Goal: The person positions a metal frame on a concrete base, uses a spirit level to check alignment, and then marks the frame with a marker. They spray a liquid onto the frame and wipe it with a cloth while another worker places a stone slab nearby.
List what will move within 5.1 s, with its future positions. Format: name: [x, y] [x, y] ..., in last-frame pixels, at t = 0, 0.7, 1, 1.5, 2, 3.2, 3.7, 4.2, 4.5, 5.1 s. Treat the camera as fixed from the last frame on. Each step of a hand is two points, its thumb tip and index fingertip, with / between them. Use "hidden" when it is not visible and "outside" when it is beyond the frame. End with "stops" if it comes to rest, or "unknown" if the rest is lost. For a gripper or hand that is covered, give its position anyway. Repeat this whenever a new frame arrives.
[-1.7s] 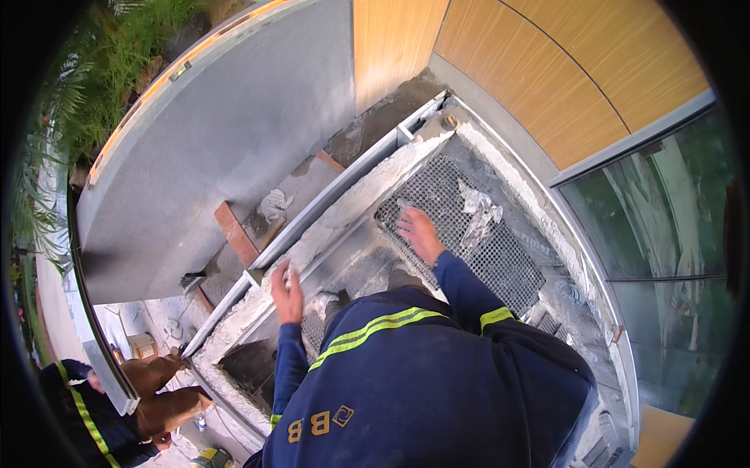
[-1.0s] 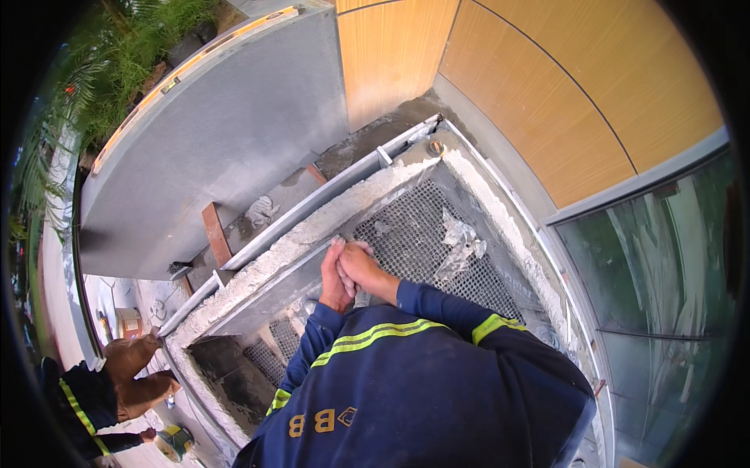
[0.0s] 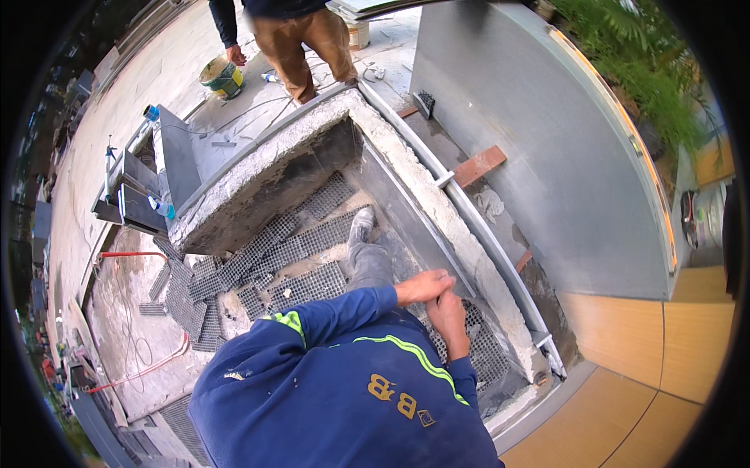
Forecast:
left hand: [452, 279]/[447, 286] [367, 149]/[368, 150] [370, 103]/[361, 99] [373, 97]/[361, 100] [371, 96]/[361, 98] [356, 87]/[355, 85] [351, 129]/[356, 130] [335, 145]/[336, 147] [364, 102]/[362, 101] [373, 89]/[373, 90]
right hand: [432, 293]/[438, 287] [406, 207]/[405, 207] [399, 219]/[399, 222] [405, 211]/[405, 216] [405, 206]/[406, 212] [403, 205]/[404, 211] [400, 204]/[400, 210] [423, 227]/[420, 231] [434, 264]/[436, 269] [401, 210]/[399, 213]

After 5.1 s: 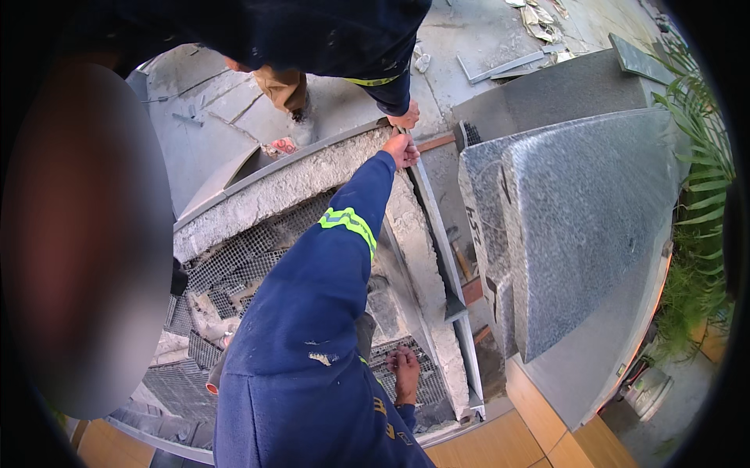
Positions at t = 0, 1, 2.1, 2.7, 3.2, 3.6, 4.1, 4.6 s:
left hand: [415, 142]/[412, 135] [408, 140]/[393, 124] [367, 251]/[363, 248] [413, 351]/[414, 347] [459, 412]/[459, 413] [490, 412]/[490, 410] [478, 404]/[474, 399] [475, 401]/[474, 395]
right hand: [400, 353]/[398, 349] [388, 359]/[386, 356] [326, 374]/[323, 370] [357, 413]/[355, 408] [411, 424]/[408, 421] [448, 417]/[440, 420] stops

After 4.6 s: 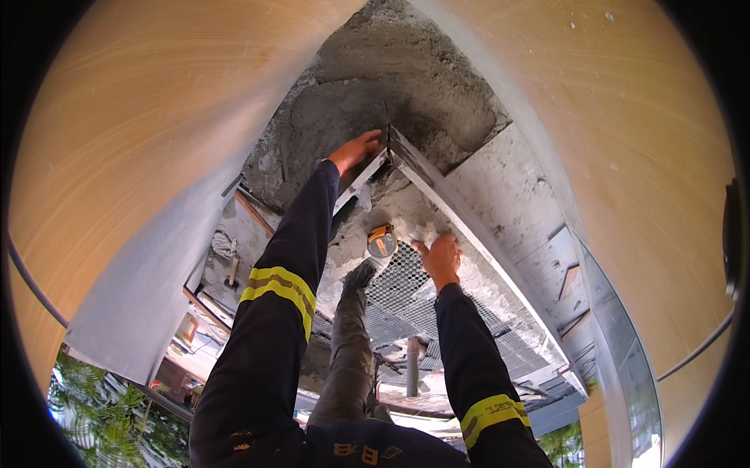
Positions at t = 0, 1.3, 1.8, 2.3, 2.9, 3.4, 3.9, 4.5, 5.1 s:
left hand: [378, 143]/[379, 133] [364, 367]/[362, 354] [338, 395]/[337, 389] [312, 402]/[306, 397] [308, 403]/[305, 399] [288, 405]/[283, 400] [239, 388]/[234, 381] [311, 411]/[316, 411] [322, 408]/[325, 406]
right hand: [414, 245]/[447, 242] [444, 211]/[452, 212] [425, 330]/[426, 326] [393, 361]/[398, 350] [299, 369]/[301, 357] [298, 377]/[298, 371] [298, 362]/[299, 355] [265, 365]/[266, 361] [292, 398]/[292, 392]

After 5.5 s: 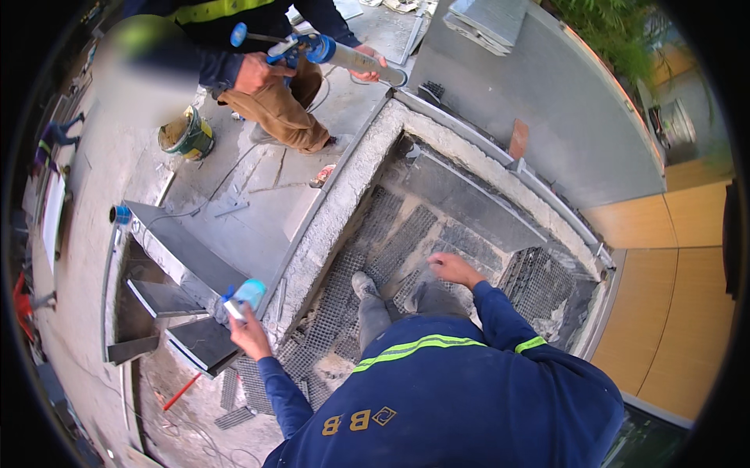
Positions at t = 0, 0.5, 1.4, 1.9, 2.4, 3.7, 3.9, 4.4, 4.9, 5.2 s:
spray bottle with blue liquid and white trigger head: [245, 297] [464, 254] [490, 224] [440, 176] [464, 140] [463, 118] [455, 116] [437, 115] [427, 117] [425, 126]
left hand: [246, 305]/[240, 304] [475, 262]/[465, 247] [499, 222]/[488, 180] [448, 180]/[451, 157] [467, 152]/[469, 136] [463, 127]/[462, 115] [456, 125]/[452, 114] [440, 125]/[433, 116] [434, 127]/[429, 117] [426, 135]/[420, 128]
right hand: [434, 267]/[430, 260] [449, 283]/[450, 244] [478, 263]/[475, 212] [473, 166]/[460, 162] [483, 109]/[465, 104] [475, 94]/[462, 90] [469, 93]/[455, 89] [453, 99]/[438, 93] [428, 111]/[418, 106] [436, 113]/[422, 105]

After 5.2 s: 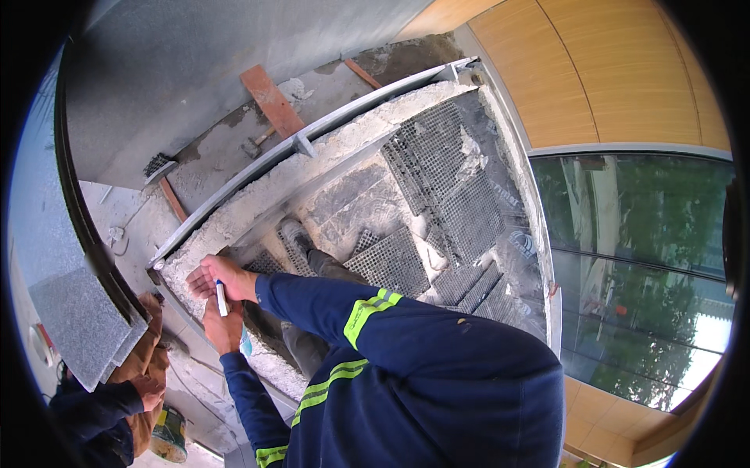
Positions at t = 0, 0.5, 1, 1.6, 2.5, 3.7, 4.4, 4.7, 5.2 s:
spray bottle with blue liquid and white trigger head: [224, 304] [227, 291] [219, 292] [204, 313] [203, 345] [201, 358] [177, 302] [173, 287] [169, 288]
left hand: [235, 302]/[222, 301] [237, 296]/[225, 294] [227, 295]/[216, 295] [212, 319]/[200, 316] [208, 346]/[202, 346] [205, 358]/[201, 359] [186, 306]/[177, 307] [180, 296]/[170, 292] [179, 298]/[168, 295]
right hand: [201, 261]/[188, 281] [204, 245]/[192, 264] [194, 256]/[187, 271] [181, 278]/[174, 293] [165, 263]/[167, 246] [169, 261]/[168, 255] [176, 257]/[175, 267] [169, 254]/[166, 266] [169, 253]/[166, 260]

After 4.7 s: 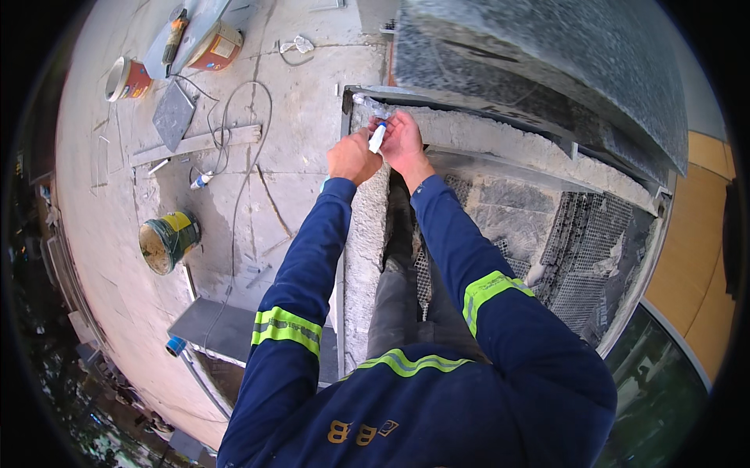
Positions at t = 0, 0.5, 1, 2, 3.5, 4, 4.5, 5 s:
spray bottle with blue liquid and white trigger head: [376, 140] [370, 137] [366, 146] [368, 167] [365, 156] [359, 154] [370, 148] [367, 152]
left hand: [377, 154]/[366, 141] [373, 155]/[360, 141] [371, 161]/[361, 151] [373, 131]/[374, 128] [375, 168]/[364, 158] [374, 161]/[360, 158] [386, 152]/[372, 148] [381, 157]/[370, 152]
right hand: [399, 109]/[383, 115] [394, 108]/[385, 111] [391, 104]/[374, 105] [397, 112]/[379, 115] [392, 113]/[373, 112] [385, 116]/[368, 117] [390, 118]/[372, 120] [390, 117]/[378, 115]

